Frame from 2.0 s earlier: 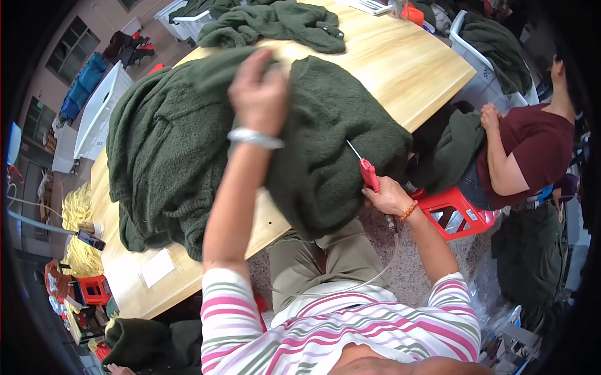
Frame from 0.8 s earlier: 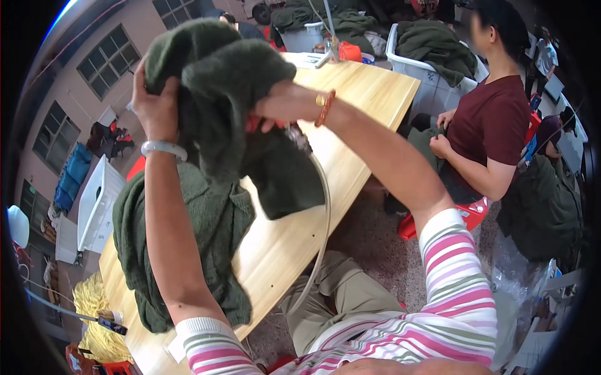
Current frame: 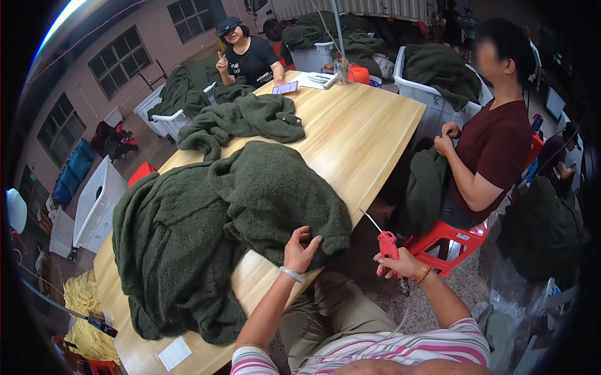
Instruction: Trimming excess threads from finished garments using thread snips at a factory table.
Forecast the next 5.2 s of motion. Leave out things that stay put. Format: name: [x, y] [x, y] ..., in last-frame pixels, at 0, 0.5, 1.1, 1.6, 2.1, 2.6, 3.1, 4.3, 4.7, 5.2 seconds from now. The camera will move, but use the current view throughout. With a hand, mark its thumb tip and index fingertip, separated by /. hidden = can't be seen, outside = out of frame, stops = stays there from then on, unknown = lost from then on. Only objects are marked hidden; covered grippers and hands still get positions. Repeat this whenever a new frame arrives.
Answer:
red air blow gun with metal nozzle: [387, 245] [370, 245] [368, 254] [377, 258] [376, 270] [386, 264] [386, 273] [372, 273] [391, 264] [393, 259]
dark green knit cardigan: [282, 202] [282, 202] [283, 202] [284, 202] [282, 216] [282, 212] [281, 211] [282, 208] [321, 156] [389, 146]
left hand: [320, 239]/[309, 228] [327, 244]/[318, 234] [326, 234]/[323, 239] [312, 224]/[311, 223] [308, 273]/[308, 262] [313, 257]/[308, 257] [297, 255]/[295, 250] [285, 222]/[256, 210] [351, 173]/[336, 157] [318, 239]/[319, 228]
right hand: [379, 260]/[376, 262] [363, 261]/[357, 256] [361, 272]/[357, 265] [368, 275]/[363, 267] [369, 285]/[364, 277] [378, 279]/[374, 270] [379, 287]/[375, 279] [370, 287]/[366, 278] [385, 278]/[383, 270] [383, 272]/[380, 265]

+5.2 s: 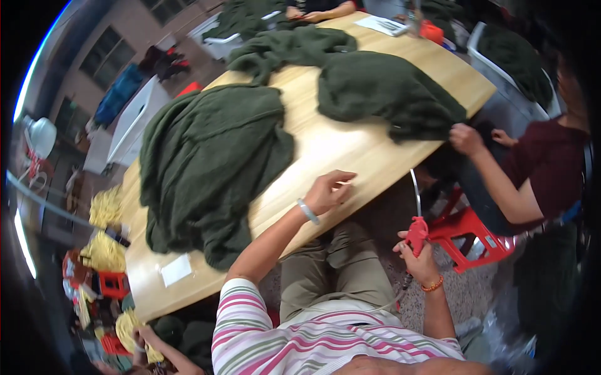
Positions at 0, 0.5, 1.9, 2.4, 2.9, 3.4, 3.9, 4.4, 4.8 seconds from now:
red air blow gun with metal nozzle: [417, 234] [401, 233] [402, 237] [384, 231] [381, 235] [392, 240] [389, 246] [352, 238] [339, 233]
dark green knit cardigan: [211, 164] [225, 158] [220, 158] [232, 119] [227, 127] [235, 164] [223, 160] stops
left hand: [349, 187]/[353, 175] [150, 176]/[144, 197] [278, 166]/[255, 149] [243, 136]/[233, 132] [270, 177]/[251, 163] [310, 240]/[312, 231] [291, 218]/[275, 200] [274, 183]/[268, 177] [283, 177]/[279, 174]
right hand: [403, 245]/[402, 236] [388, 244]/[387, 234] [393, 250]/[394, 240] [375, 250]/[379, 239] [372, 253]/[376, 242] [381, 259]/[384, 247] [381, 260]/[381, 249] [348, 254]/[350, 240] [333, 247]/[332, 232]

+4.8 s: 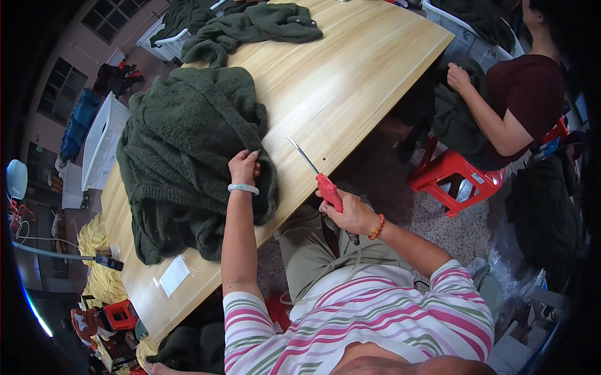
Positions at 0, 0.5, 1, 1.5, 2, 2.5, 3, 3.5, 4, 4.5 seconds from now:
red air blow gun with metal nozzle: [328, 190] [309, 196] [311, 185] [301, 184] [298, 191] [339, 191] [337, 200] [318, 210] [327, 204] [335, 212]
dark green knit cardigan: [193, 155] [191, 154] [195, 148] [208, 124] [210, 121] [193, 152] stops
left hand: [258, 150]/[254, 149] [263, 153]/[264, 157] [265, 149]/[266, 154] [257, 152]/[260, 147] [252, 150]/[252, 147] [275, 154]/[266, 157] [267, 176]/[269, 172] [268, 176]/[269, 175] [263, 176]/[264, 173] [266, 194]/[270, 188]
right hand: [325, 206]/[321, 192] [313, 210]/[316, 200] [316, 198]/[322, 194] [310, 200]/[316, 199] [310, 208]/[314, 205] [339, 209]/[338, 201] [339, 215]/[339, 207] [329, 222]/[331, 217] [334, 220]/[335, 212] [342, 226]/[343, 216]

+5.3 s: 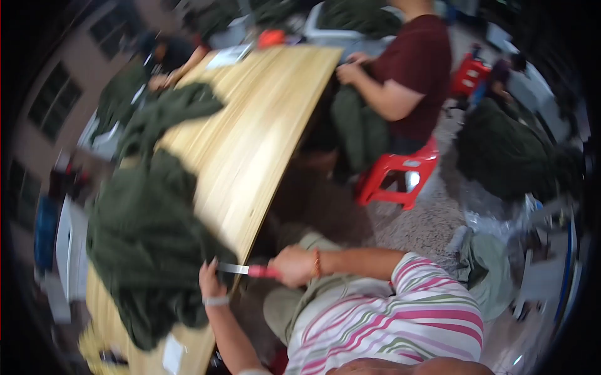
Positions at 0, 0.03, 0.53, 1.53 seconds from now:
red air blow gun with metal nozzle: [261, 272] [261, 275] [268, 267] [281, 236]
dark green knit cardigan: [152, 242] [151, 243] [150, 229] [150, 242]
left hand: [214, 258]/[215, 253] [212, 259]/[212, 254] [208, 251]/[209, 246] [240, 243]/[241, 242]
right hand: [286, 277]/[285, 271] [285, 279]/[283, 273] [288, 275]/[287, 269] [289, 251]/[283, 241]

